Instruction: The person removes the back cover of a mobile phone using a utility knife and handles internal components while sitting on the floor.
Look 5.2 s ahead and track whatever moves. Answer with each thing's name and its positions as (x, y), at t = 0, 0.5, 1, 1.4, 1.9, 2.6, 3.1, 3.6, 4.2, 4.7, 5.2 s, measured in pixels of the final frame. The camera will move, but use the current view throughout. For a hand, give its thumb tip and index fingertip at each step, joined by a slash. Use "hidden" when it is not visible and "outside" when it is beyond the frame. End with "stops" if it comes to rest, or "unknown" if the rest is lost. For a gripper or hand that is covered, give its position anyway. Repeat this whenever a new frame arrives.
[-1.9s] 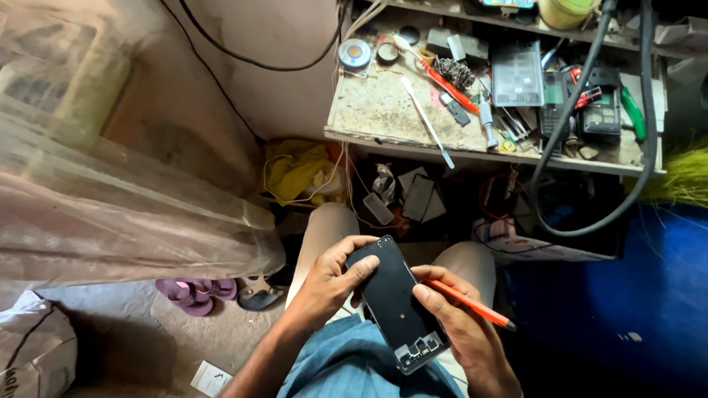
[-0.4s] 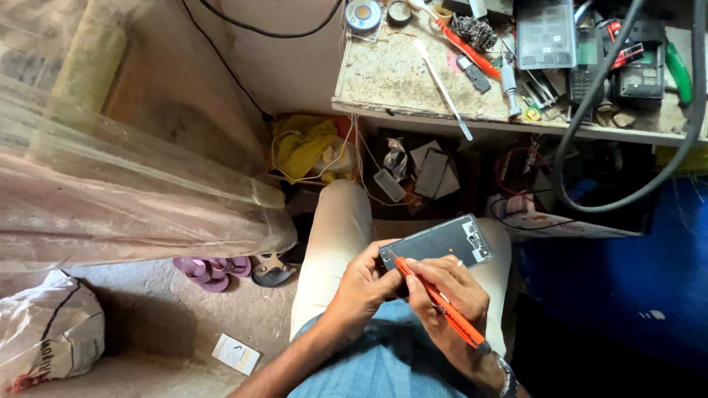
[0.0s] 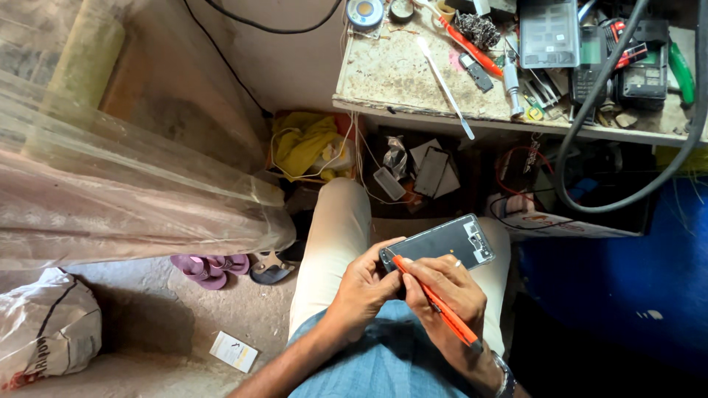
orange utility knife: (436, 301) (434, 299) (462, 289) (466, 287) (442, 295) (429, 298) (426, 301) (428, 298) (460, 289) (459, 282) (436, 282)
right hand: (407, 277)/(409, 259) (409, 273)/(409, 259) (436, 260)/(437, 248) (439, 263)/(443, 249) (417, 267)/(416, 252) (401, 269)/(400, 256) (399, 268)/(397, 258) (400, 268)/(399, 253) (433, 262)/(433, 249) (441, 262)/(439, 239) (413, 279)/(414, 251)

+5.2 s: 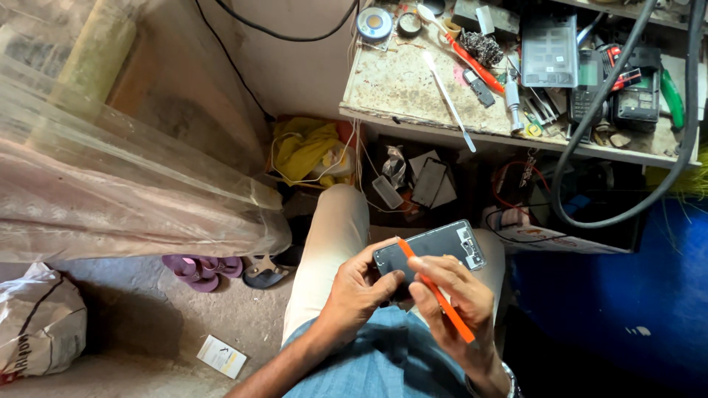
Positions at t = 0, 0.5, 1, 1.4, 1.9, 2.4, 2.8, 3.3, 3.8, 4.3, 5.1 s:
black smartphone: (428, 254) (429, 254) (427, 254) (429, 255) (430, 254) (430, 255) (428, 255) (428, 255) (429, 265) (434, 272) (433, 278)
orange utility knife: (436, 292) (427, 302) (428, 302) (425, 305) (423, 306) (425, 306) (426, 305) (426, 305) (480, 294) (525, 270) (506, 254)
left hand: (399, 276)/(400, 244) (400, 278)/(399, 240) (400, 276)/(398, 241) (402, 280)/(400, 242) (401, 281)/(401, 242) (402, 281)/(400, 242) (401, 279)/(399, 243) (401, 280)/(399, 242) (397, 279)/(400, 246) (398, 282)/(405, 253) (396, 285)/(405, 258)
right hand: (413, 288)/(415, 261) (413, 303)/(406, 276) (413, 298)/(409, 272) (410, 301)/(405, 275) (409, 303)/(404, 277) (409, 302)/(406, 277) (411, 300)/(409, 275) (410, 299)/(410, 274) (467, 282)/(466, 257) (511, 250)/(522, 231) (501, 242)/(488, 225)

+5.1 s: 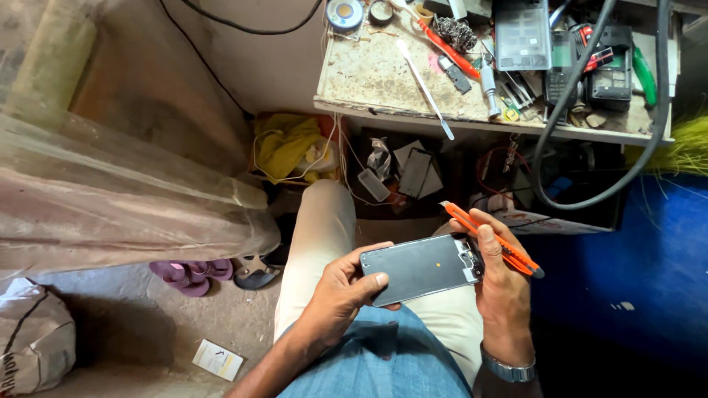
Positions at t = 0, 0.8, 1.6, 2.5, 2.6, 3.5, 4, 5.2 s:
black smartphone: (421, 269) (423, 271) (418, 284) (420, 303) (422, 307) (422, 300) (418, 286) (426, 279)
orange utility knife: (492, 240) (494, 242) (481, 250) (457, 264) (457, 267) (464, 261) (461, 297) (423, 308)
left hand: (384, 277)/(393, 250) (386, 277)/(395, 250) (386, 293)/(396, 262) (377, 276)/(391, 265) (366, 255)/(382, 251) (378, 291)/(392, 270) (378, 278)/(391, 267) (379, 279)/(391, 262)
right hand: (487, 228)/(474, 212) (484, 231)/(473, 216) (466, 244)/(454, 224) (439, 264)/(431, 253) (436, 267)/(429, 254) (443, 260)/(435, 250) (442, 285)/(441, 263) (404, 296)/(403, 277)

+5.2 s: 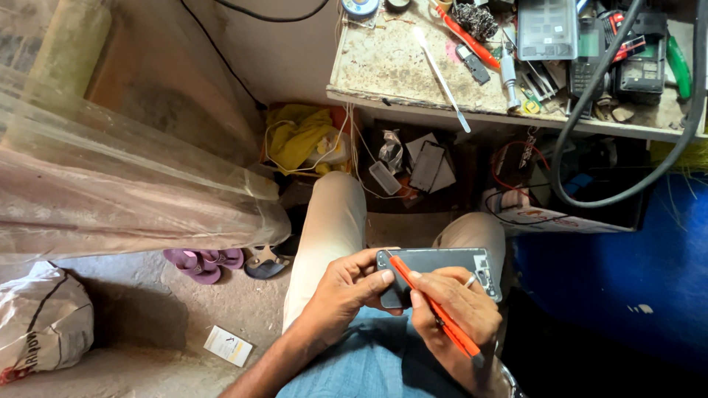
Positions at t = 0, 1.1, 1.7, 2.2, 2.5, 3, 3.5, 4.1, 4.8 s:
black smartphone: (437, 275) (438, 262) (438, 262) (439, 261) (440, 262) (439, 262) (433, 259) (427, 258) (431, 262)
orange utility knife: (434, 304) (431, 299) (438, 301) (437, 299) (433, 301) (435, 301) (453, 289) (475, 282) (527, 274)
left hand: (389, 273)/(402, 257) (390, 269)/(404, 254) (391, 268)/(406, 252) (393, 268)/(407, 250) (393, 268)/(407, 247) (393, 270)/(405, 246) (389, 268)/(399, 241) (384, 268)/(392, 240) (376, 270)/(388, 243)
right hand: (415, 291)/(415, 272) (413, 283)/(412, 266) (419, 282)/(418, 267) (420, 284)/(418, 268) (417, 286)/(415, 269) (415, 287)/(414, 271) (439, 273)/(440, 257) (461, 262)/(465, 246) (511, 253)/(516, 237)

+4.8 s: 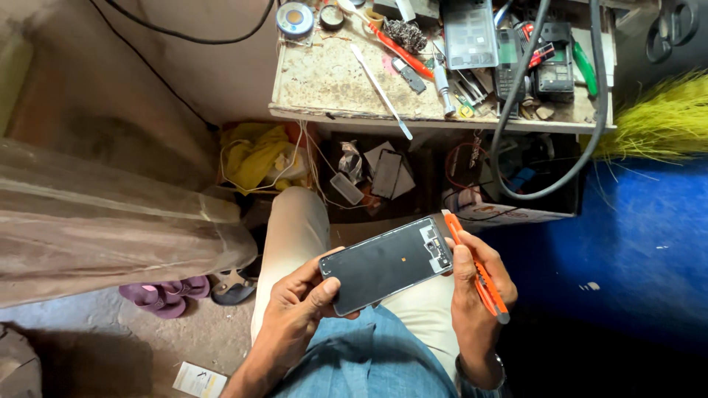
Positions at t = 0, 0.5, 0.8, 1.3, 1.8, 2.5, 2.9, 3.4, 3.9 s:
black smartphone: (386, 266) (382, 276) (382, 289) (367, 305) (366, 302) (381, 302) (381, 303) (381, 303) (375, 303)
orange utility knife: (476, 266) (468, 256) (460, 254) (439, 240) (461, 256) (424, 286) (420, 289) (433, 288) (467, 264)
left hand: (333, 281)/(345, 252) (342, 305)/(348, 265) (337, 304)/(351, 269) (368, 276)/(376, 263) (366, 271)/(370, 261) (368, 277)/(360, 262) (368, 280)/(358, 267) (366, 278)/(358, 265) (355, 276)/(356, 259)
right hand: (459, 248)/(464, 232) (446, 246)/(447, 230) (439, 247)/(440, 229) (428, 237)/(416, 225) (450, 246)/(437, 235) (404, 268)/(409, 249) (399, 273)/(403, 254) (415, 267)/(418, 250) (454, 254)/(463, 239)

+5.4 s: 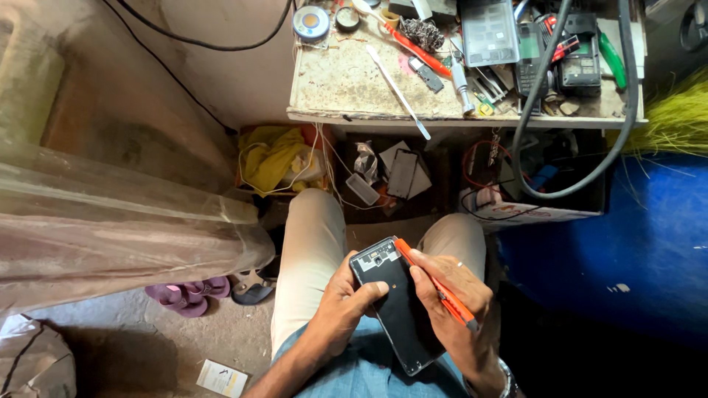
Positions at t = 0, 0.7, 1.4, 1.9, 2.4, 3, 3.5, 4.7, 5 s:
orange utility knife: (435, 283) (423, 291) (434, 293) (432, 288) (412, 299) (467, 281) (439, 289) (432, 294) (424, 289)
right hand: (414, 269)/(413, 251) (403, 279)/(400, 261) (412, 274)/(414, 256) (412, 273)/(413, 255) (393, 289)/(392, 268) (448, 269)/(448, 250) (436, 284)/(430, 263) (423, 283)/(421, 263) (416, 282)/(413, 262)

